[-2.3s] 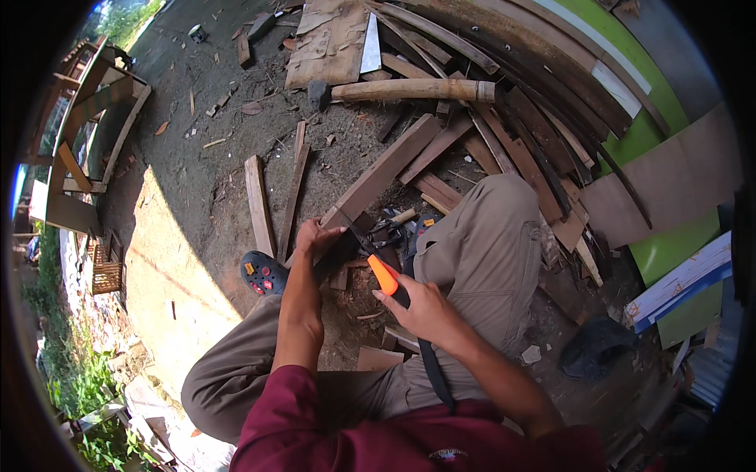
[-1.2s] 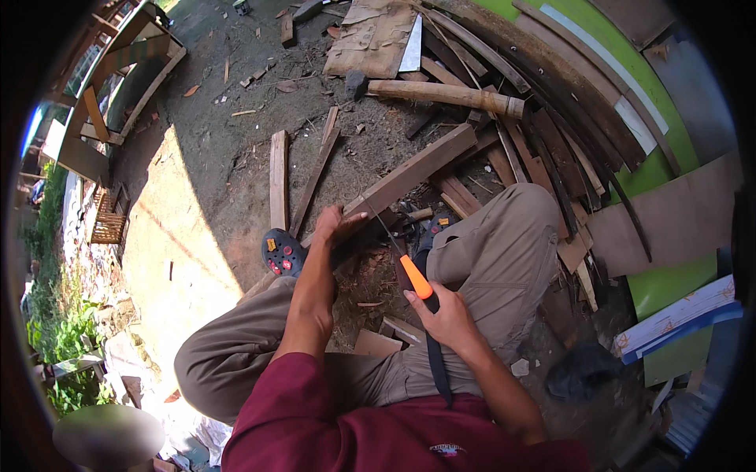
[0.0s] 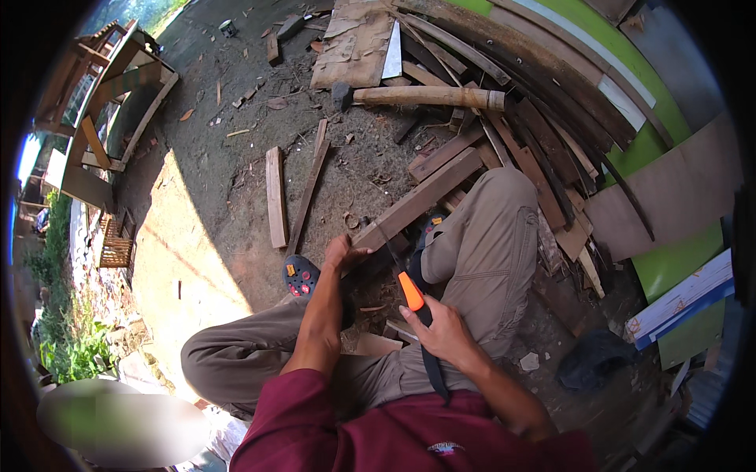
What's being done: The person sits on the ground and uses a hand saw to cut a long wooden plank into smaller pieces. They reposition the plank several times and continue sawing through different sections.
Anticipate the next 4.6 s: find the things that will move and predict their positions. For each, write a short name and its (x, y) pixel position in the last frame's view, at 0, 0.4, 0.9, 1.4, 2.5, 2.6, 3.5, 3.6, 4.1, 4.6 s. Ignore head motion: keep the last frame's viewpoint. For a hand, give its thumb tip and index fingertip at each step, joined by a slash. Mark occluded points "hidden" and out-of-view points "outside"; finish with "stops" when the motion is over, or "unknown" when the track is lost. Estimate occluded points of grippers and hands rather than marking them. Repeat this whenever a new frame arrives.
hand saw with orange handle: (400, 271) (394, 275) (375, 243) (374, 234) (464, 214) (492, 200) (474, 207) (476, 208) (462, 213) (462, 213)
long wooden plank with dark strip attached: (360, 244) (344, 229) (339, 224) (340, 228) (344, 219) (340, 220) (324, 216) stops
left hand: (370, 252)/(348, 245) (356, 235)/(334, 227) (353, 227)/(334, 220) (360, 232)/(335, 221) (349, 231)/(327, 215) (343, 223)/(327, 213) (335, 195)/(325, 185) (338, 199)/(329, 191) (310, 215)/(295, 213) (344, 228)/(323, 225)
right hand: (405, 310)/(415, 300) (405, 311)/(414, 304) (393, 274)/(406, 276) (398, 266)/(407, 268) (481, 265)/(486, 275) (509, 263)/(506, 271) (475, 277)/(485, 274) (475, 277)/(484, 273) (391, 195)/(392, 193) (385, 237)/(389, 235)

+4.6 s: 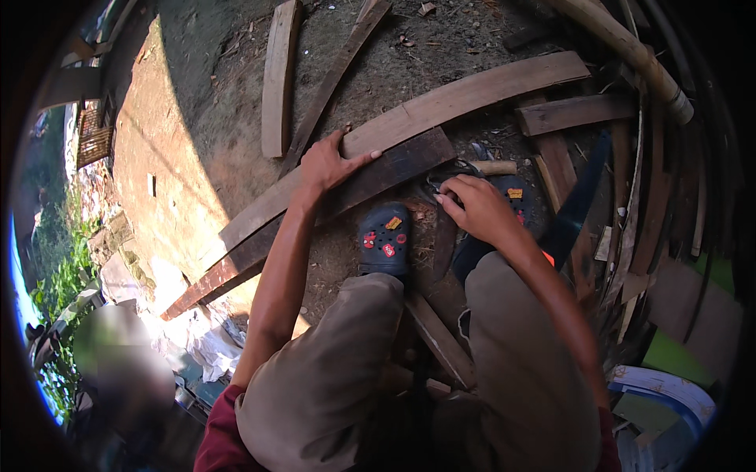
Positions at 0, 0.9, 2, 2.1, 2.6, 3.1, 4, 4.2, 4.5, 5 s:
hand saw with orange handle: (567, 224) (567, 224) (567, 224) (567, 224) (567, 224) (556, 232) (681, 424) (648, 464) (465, 423) (502, 422)
long wooden plank with dark strip attached: (343, 153) (299, 103) (402, 164) (401, 173) (403, 184) (385, 203) (340, 226) (333, 222) (333, 222) (359, 209)
short wooden block: hidden (381, 187) (577, 109) (578, 109) (581, 110) (578, 118) stops
left hand: (376, 154)/(342, 135) (279, 137)/(231, 144) (349, 211)/(309, 198) (347, 218)/(311, 205) (366, 211)/(337, 192) (374, 207)/(348, 178) (415, 185)/(379, 160) (422, 186)/(383, 164) (419, 184)/(381, 166) (416, 185)/(380, 151)
right hand: (442, 198)/(447, 193) (385, 187)/(368, 173) (571, 130)/(600, 123) (575, 133)/(604, 126) (580, 150)/(605, 144) (503, 257)/(522, 254) (652, 460)/(673, 432) outside/(665, 435) (492, 392)/(521, 347) (492, 383)/(525, 347)

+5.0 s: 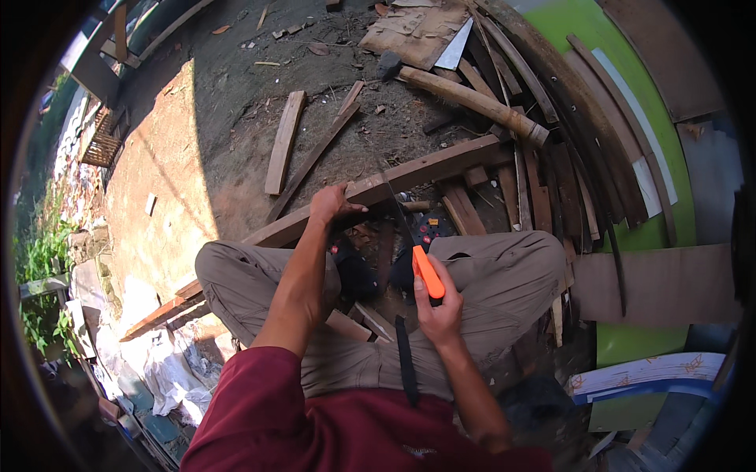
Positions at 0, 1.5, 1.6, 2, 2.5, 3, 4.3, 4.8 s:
hand saw with orange handle: (412, 240) (405, 250) (403, 251) (387, 246) (386, 239) (390, 245) (375, 214) (402, 243)
long wooden plank with dark strip attached: (337, 203) (340, 213) (341, 212) (326, 215) stops
left hand: (365, 213)/(345, 194) (363, 213)/(344, 208) (362, 212)/(343, 207) (353, 202)/(332, 191) stops
right hand: (417, 282)/(431, 257) (420, 296)/(431, 273) (419, 297)/(430, 274) (403, 294)/(414, 267) (406, 287)/(421, 258) (407, 297)/(415, 296) (394, 252)/(398, 254) (419, 292)/(418, 293)

